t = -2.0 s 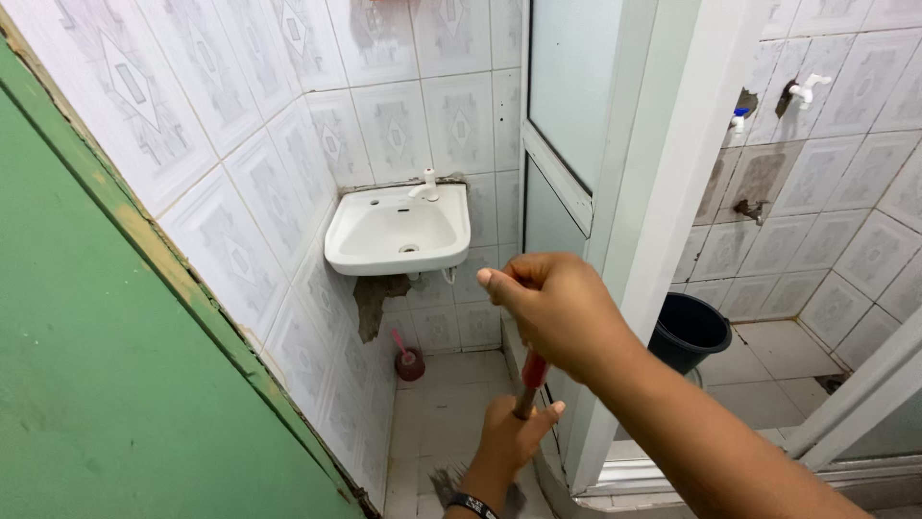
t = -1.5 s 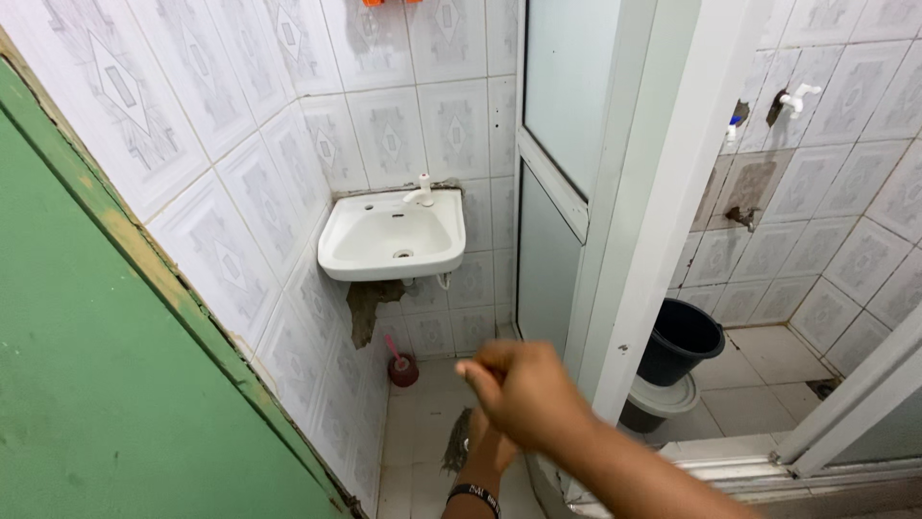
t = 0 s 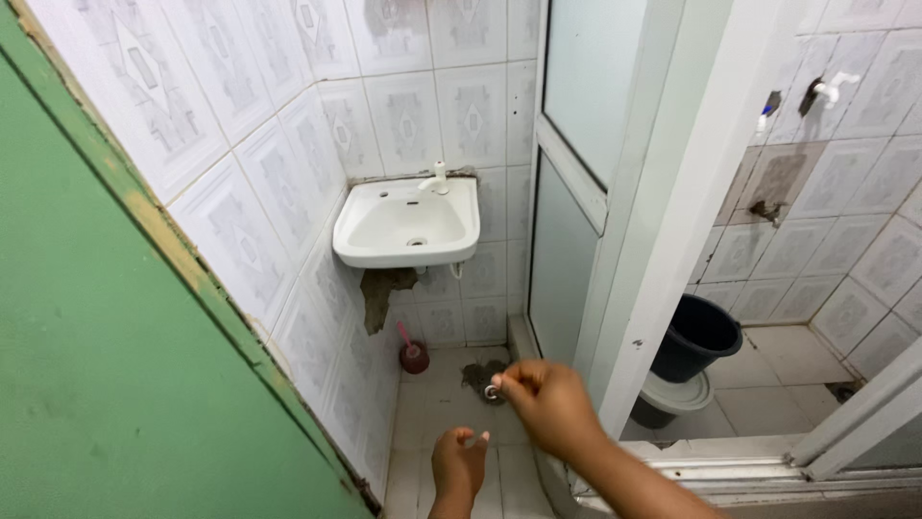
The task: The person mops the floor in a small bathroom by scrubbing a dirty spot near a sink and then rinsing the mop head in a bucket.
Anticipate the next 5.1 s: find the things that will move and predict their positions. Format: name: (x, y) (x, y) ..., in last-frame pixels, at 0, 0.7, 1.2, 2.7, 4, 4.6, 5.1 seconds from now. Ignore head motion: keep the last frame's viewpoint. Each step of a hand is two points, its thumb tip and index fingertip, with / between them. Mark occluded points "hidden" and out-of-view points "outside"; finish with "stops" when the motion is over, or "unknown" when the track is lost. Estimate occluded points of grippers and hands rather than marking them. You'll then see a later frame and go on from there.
string mop with metal pole and red grip: (519, 401) (524, 386) (500, 399) (463, 425) (502, 393) (492, 408) (496, 417)
left hand: (484, 438)/(468, 440) (496, 440)/(484, 443) (511, 393)/(529, 388) (489, 399)/(483, 405) (526, 378)/(510, 399) (508, 368)/(523, 371) (529, 378)/(521, 384)
right hand: (498, 381)/(510, 395) (524, 378)/(528, 390) (477, 391)/(488, 406) (466, 381)/(468, 400) (478, 291)/(488, 302) (464, 331)/(478, 338) (460, 346)/(471, 351)

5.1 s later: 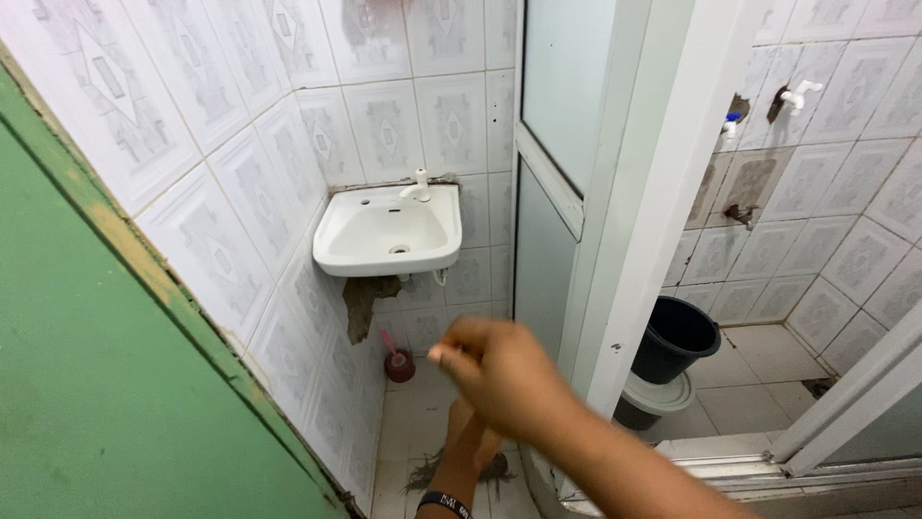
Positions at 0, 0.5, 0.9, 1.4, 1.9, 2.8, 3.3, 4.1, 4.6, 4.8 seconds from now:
string mop with metal pole and red grip: (473, 425) (494, 403) (521, 394) (487, 395) (488, 377) (491, 415) (422, 442) (428, 423) (460, 373) (453, 337)
left hand: (507, 384)/(501, 390) (533, 378)/(522, 398) (550, 373)/(542, 400) (522, 410)/(480, 392) (519, 380)/(519, 357) (524, 410)/(502, 441) (455, 412)/(444, 435) (448, 394)/(453, 423) (496, 366)/(470, 401) (498, 333)/(473, 363)
right hand: (430, 355)/(443, 360) (447, 319)/(463, 329) (467, 302)/(486, 317) (469, 366)/(474, 366) (472, 361)/(477, 361) (431, 289)/(449, 311) (397, 417)/(407, 419) (405, 369)/(423, 387) (417, 209)/(429, 238) (414, 145)/(432, 188)

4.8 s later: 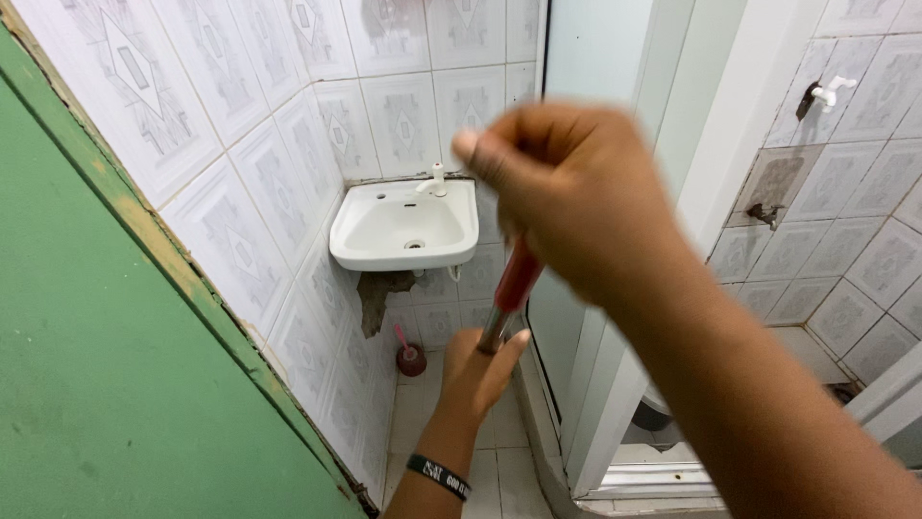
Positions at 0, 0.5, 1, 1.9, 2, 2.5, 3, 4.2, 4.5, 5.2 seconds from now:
string mop with metal pole and red grip: (488, 343) (480, 409) (447, 433) (502, 454) (506, 456) (533, 401) (537, 403) (494, 423) (471, 419) (465, 466)
left hand: (526, 338)/(501, 368) (514, 385)/(497, 409) (484, 421)/(477, 405) (412, 384)/(414, 397) (411, 390)/(413, 403) (407, 390)/(410, 401) (425, 395)/(427, 405) (518, 430)/(514, 420) (500, 415)/(486, 426) (497, 419)/(501, 425)
right hand: (467, 147)/(482, 191) (438, 333)/(445, 366) (428, 508)/(410, 473) (484, 494)/(486, 491) (493, 489)/(497, 485) (552, 408)/(551, 415) (552, 436)/(547, 437) (506, 431)/(486, 428) (510, 429)/(492, 428) (503, 452)/(460, 449)

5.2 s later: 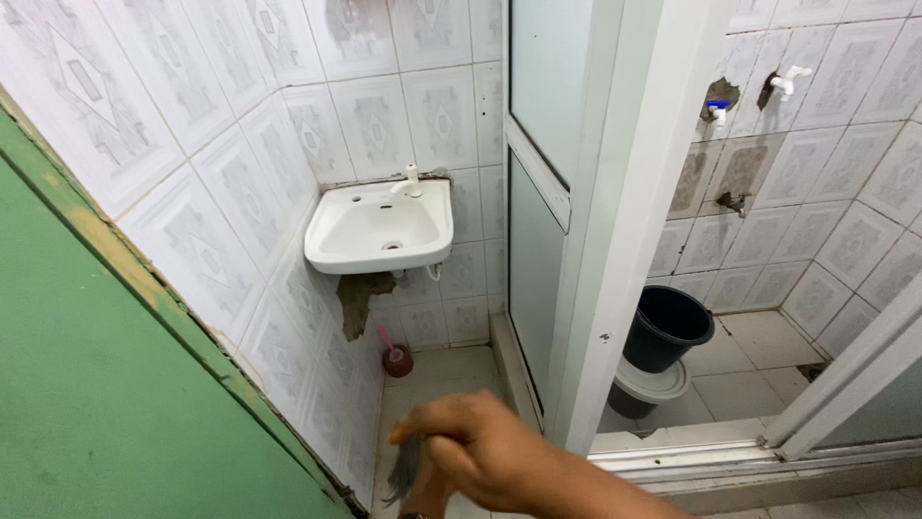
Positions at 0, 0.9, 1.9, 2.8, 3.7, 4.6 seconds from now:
string mop with metal pole and red grip: (429, 461) (466, 440) (434, 450) (419, 453) (441, 446) (407, 388)
left hand: (469, 414)/(473, 419) (489, 430)/(484, 449) (471, 452)/(467, 453) (451, 419)/(465, 446) (479, 413)/(469, 442) (452, 373)/(436, 395)
right hand: (445, 444)/(404, 443) (462, 436)/(501, 446) (433, 507)/(467, 504) (403, 454)/(444, 463) (430, 405)/(463, 429) (363, 307)/(387, 326)

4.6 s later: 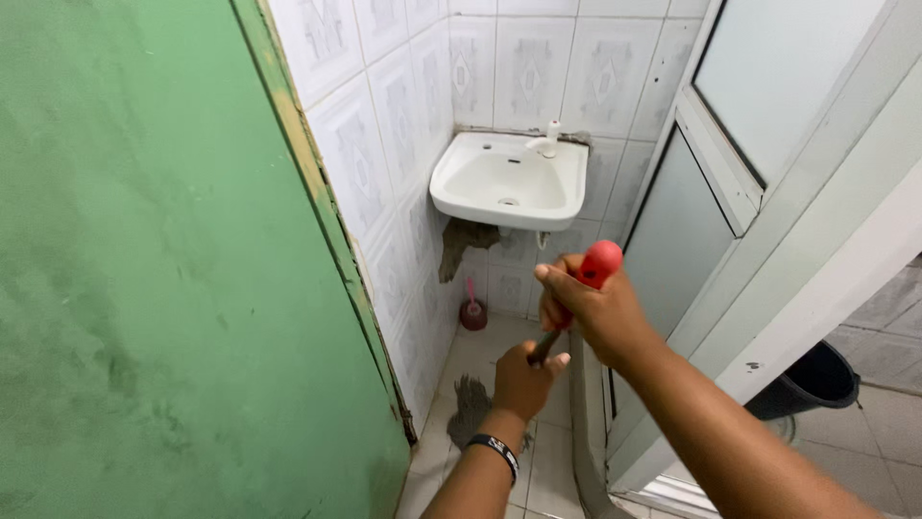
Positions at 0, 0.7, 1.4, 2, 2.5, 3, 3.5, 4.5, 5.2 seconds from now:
string mop with metal pole and red grip: (534, 358) (511, 383) (500, 244) outside outside outside outside outside outside
left hand: (568, 357)/(543, 371) (482, 398)/(460, 393) (376, 461)/(365, 465) outside outside outside outside unknown
right hand: (536, 267)/(556, 294) (507, 390)/(508, 380) (439, 29)/(416, 47) unknown

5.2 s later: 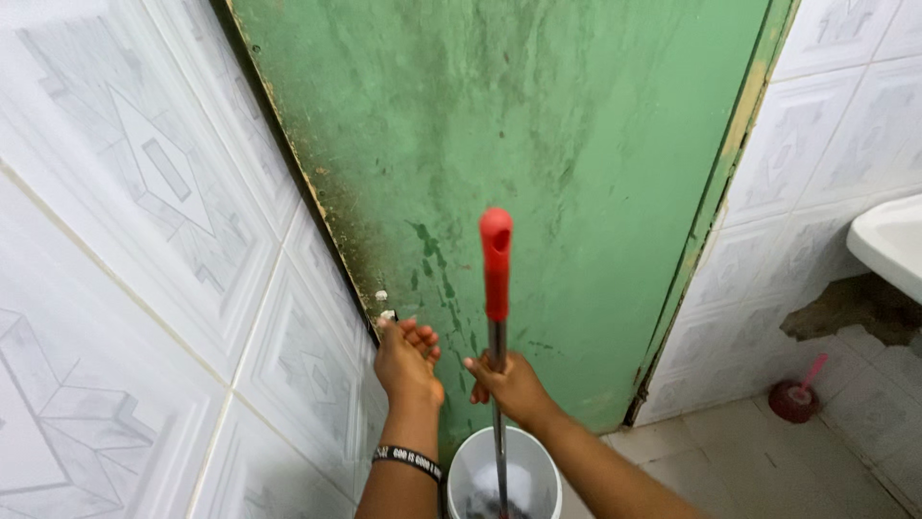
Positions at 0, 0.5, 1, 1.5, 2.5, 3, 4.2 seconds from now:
string mop with metal pole and red grip: (498, 389) (524, 310) (518, 248) (501, 371) (536, 254) (511, 363) (544, 252)
left hand: (382, 320)/(413, 325) (400, 347)/(420, 353) (398, 347)/(417, 352) (399, 346)/(419, 353) (414, 359)/(431, 365) (418, 360)/(435, 367) (432, 375)/(447, 384)
right hand: (463, 362)/(477, 383) (500, 285)/(514, 322) (481, 120)/(520, 173) (470, 331)/(492, 356) (503, 125)/(531, 169) (477, 303)/(499, 323) (522, 76)/(556, 137)

